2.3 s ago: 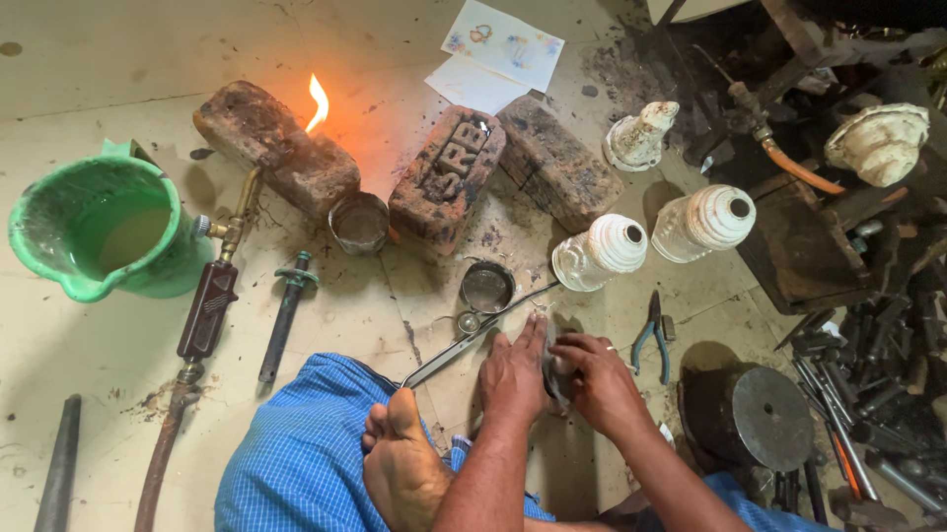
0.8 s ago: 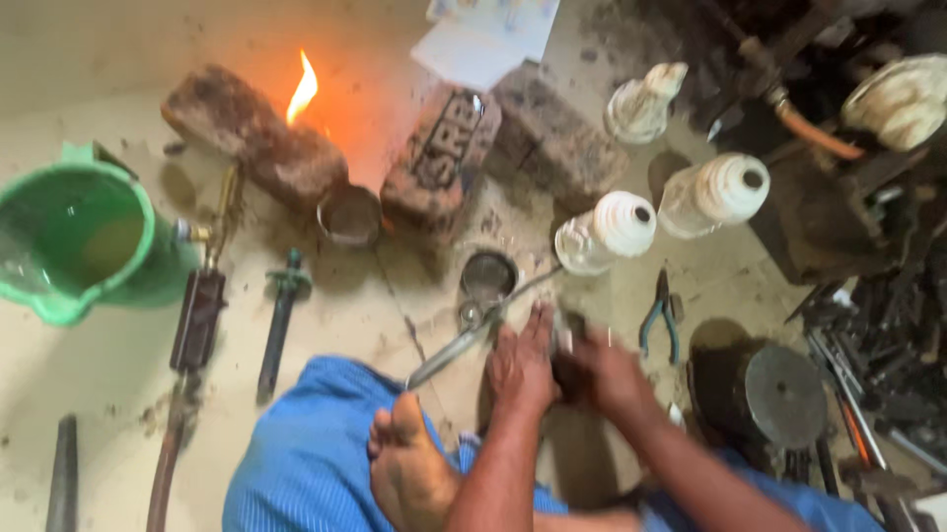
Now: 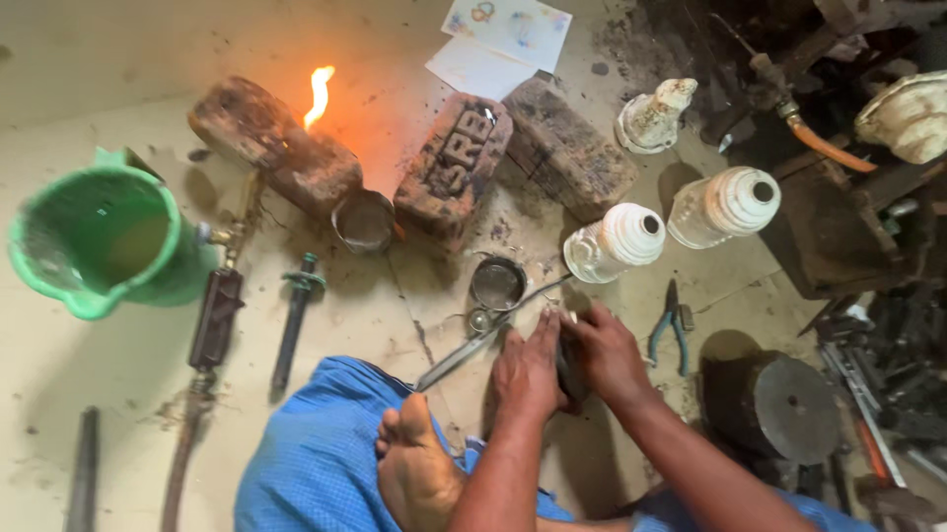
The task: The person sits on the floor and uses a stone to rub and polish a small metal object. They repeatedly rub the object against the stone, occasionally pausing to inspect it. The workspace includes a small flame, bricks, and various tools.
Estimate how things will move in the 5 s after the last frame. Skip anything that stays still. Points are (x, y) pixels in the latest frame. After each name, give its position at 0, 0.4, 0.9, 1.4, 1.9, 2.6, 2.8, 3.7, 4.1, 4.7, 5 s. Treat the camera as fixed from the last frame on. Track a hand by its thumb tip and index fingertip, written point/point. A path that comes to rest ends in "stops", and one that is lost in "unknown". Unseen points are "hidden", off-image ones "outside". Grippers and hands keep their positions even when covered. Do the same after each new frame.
right hand: (578, 368)/(564, 345) (581, 380)/(560, 358) (584, 380)/(577, 348) (578, 381)/(575, 350) (573, 378)/(572, 352) (574, 384)/(561, 357) (574, 384)/(556, 357) (579, 387)/(561, 352) (576, 391)/(567, 372) (571, 399)/(559, 373) (578, 387)/(572, 354)

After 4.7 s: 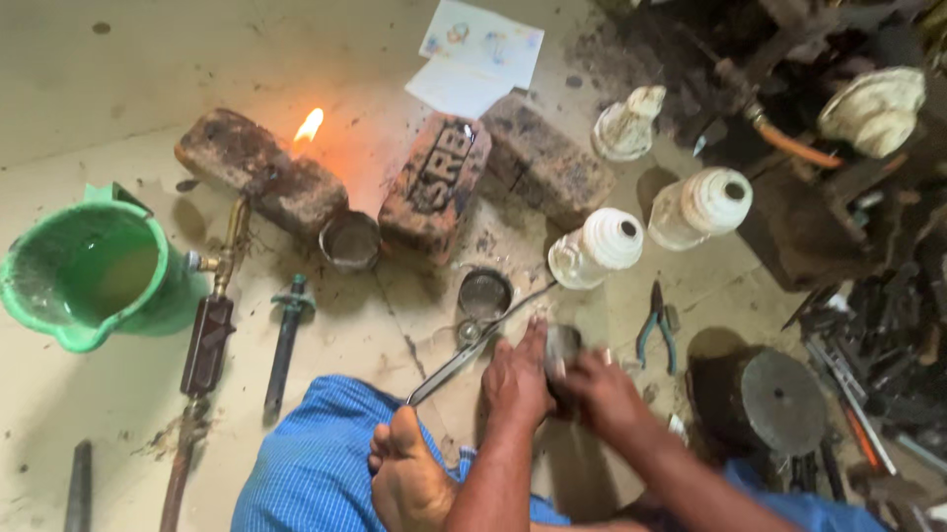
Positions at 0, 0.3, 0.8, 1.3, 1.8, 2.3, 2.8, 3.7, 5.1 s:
right hand: (562, 389)/(551, 363) (570, 376)/(563, 344) (561, 371)/(561, 337) (563, 362)/(571, 339) (565, 363)/(569, 340) (564, 373)/(554, 345) (575, 367)/(560, 346) (569, 379)/(562, 367) (566, 368)/(550, 341)

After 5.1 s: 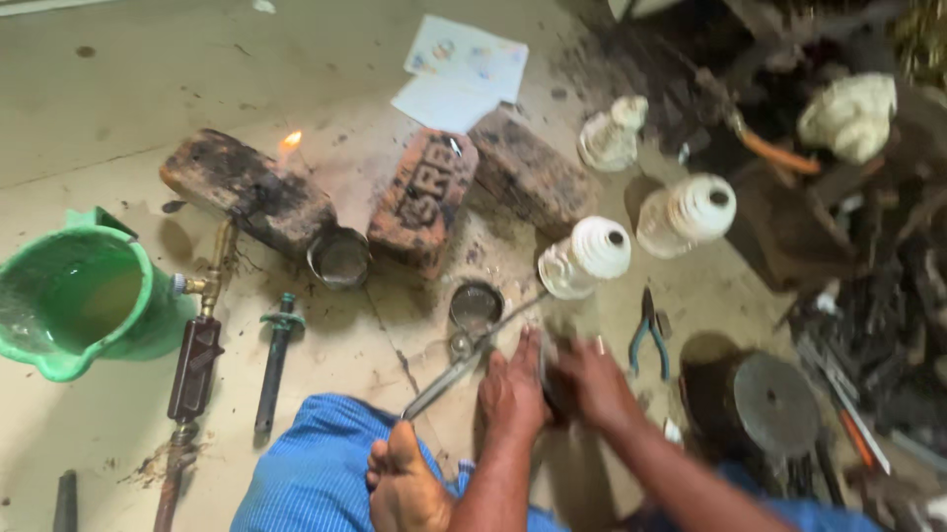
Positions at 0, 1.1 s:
left hand: (534, 401)/(530, 325) (638, 423)/(628, 366)
right hand: (562, 378)/(544, 352) (650, 403)/(631, 375)

